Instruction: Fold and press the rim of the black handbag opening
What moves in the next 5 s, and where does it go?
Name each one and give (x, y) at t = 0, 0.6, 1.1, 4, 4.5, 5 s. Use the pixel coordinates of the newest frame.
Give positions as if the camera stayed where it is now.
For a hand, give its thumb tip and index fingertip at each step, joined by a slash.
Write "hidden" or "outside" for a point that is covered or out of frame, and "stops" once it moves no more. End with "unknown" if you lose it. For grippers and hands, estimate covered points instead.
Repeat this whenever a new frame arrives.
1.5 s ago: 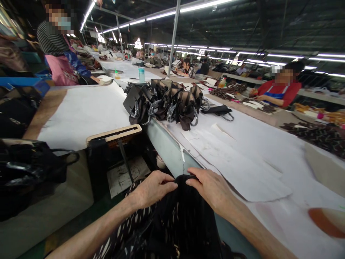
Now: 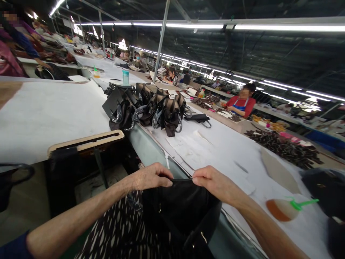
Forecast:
black handbag: (182, 214) (177, 223) (179, 221) (170, 190) (173, 210) (182, 214)
left hand: (172, 186)/(174, 189) (176, 186)/(171, 195) (158, 189)/(159, 193) (140, 196)/(147, 189) (138, 199)/(146, 198) (151, 194)/(157, 195)

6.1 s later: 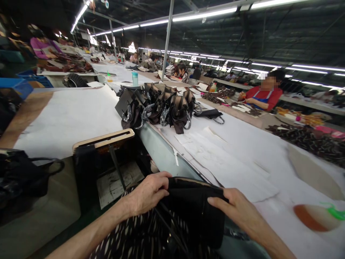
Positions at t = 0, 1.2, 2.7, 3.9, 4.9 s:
black handbag: (191, 212) (199, 234) (193, 235) (193, 232) (191, 240)
left hand: (168, 192)/(164, 195) (181, 202)/(181, 208) (177, 201)/(177, 204) (171, 193)/(169, 197) (174, 195)/(175, 186)
right hand: (211, 198)/(218, 209) (215, 220)/(228, 225) (194, 199)/(202, 209) (198, 199)/(212, 207) (188, 201)/(192, 206)

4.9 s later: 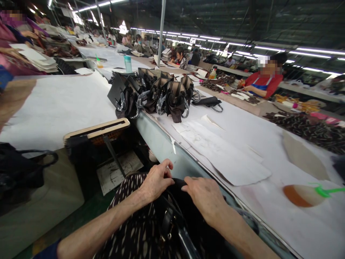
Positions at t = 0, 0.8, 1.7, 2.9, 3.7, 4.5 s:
black handbag: (189, 222) (189, 222) (180, 206) (191, 213) (191, 213) (190, 209)
left hand: (172, 182)/(173, 173) (169, 179)/(172, 167) (134, 190)/(154, 178) (176, 176)/(182, 174) (174, 184)/(174, 178) (170, 170)/(169, 171)
right hand: (186, 187)/(189, 191) (180, 177)/(182, 183) (183, 181)/(191, 191) (196, 185)/(203, 194) (195, 184)/(203, 193) (196, 186)/(207, 195)

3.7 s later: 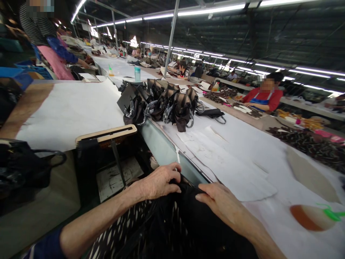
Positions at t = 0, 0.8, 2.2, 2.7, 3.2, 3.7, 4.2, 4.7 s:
black handbag: (197, 224) (195, 221) (201, 223) (198, 227) (203, 231) (205, 235) (198, 225) (183, 197)
left hand: (180, 194)/(180, 188) (176, 179)/(174, 179) (180, 179)/(186, 183) (185, 183)/(189, 188) (188, 185)/(194, 190) (186, 185)/(192, 180) (183, 183)/(188, 174) (153, 185)/(159, 173)
right hand: (200, 194)/(209, 204) (202, 197)/(213, 207) (205, 197)/(215, 206) (200, 186)/(206, 199) (195, 185)/(199, 196) (189, 186)/(190, 184) (184, 181)/(186, 186) (184, 165)/(187, 172)

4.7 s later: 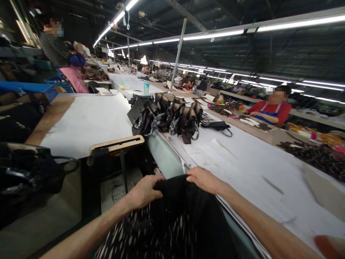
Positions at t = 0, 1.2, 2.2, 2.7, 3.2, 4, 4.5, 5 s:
black handbag: (189, 212) (177, 241) (180, 242) (182, 237) (188, 247) (185, 245) stops
left hand: (159, 197)/(165, 186) (166, 207)/(172, 204) (170, 200)/(173, 207) (175, 202)/(178, 208) (181, 207)/(184, 213) (162, 202)/(168, 197) (172, 209)/(177, 212) (172, 210)/(179, 214)
right hand: (190, 179)/(193, 186) (194, 211)/(207, 224) (193, 211)/(205, 222) (196, 207)/(207, 216) (193, 210)/(204, 222) (193, 211)/(208, 225) (190, 212)/(205, 226) (190, 215)/(203, 229)

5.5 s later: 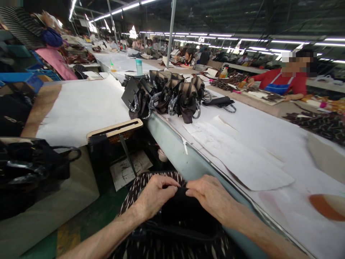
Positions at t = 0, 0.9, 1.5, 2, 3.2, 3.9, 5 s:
black handbag: (184, 217) (188, 219) (187, 220) (184, 223) (183, 215) (174, 188) (178, 198)
left hand: (177, 189)/(183, 191) (179, 190)/(185, 191) (178, 190)/(185, 191) (179, 188)/(184, 188) (172, 192)/(173, 199) (175, 163)/(167, 174) (171, 167)/(166, 178)
right hand: (187, 189)/(199, 199) (188, 183)/(199, 195) (189, 189)/(201, 198) (182, 190)/(192, 201) (193, 187)/(206, 198) (190, 171)/(185, 158) unknown

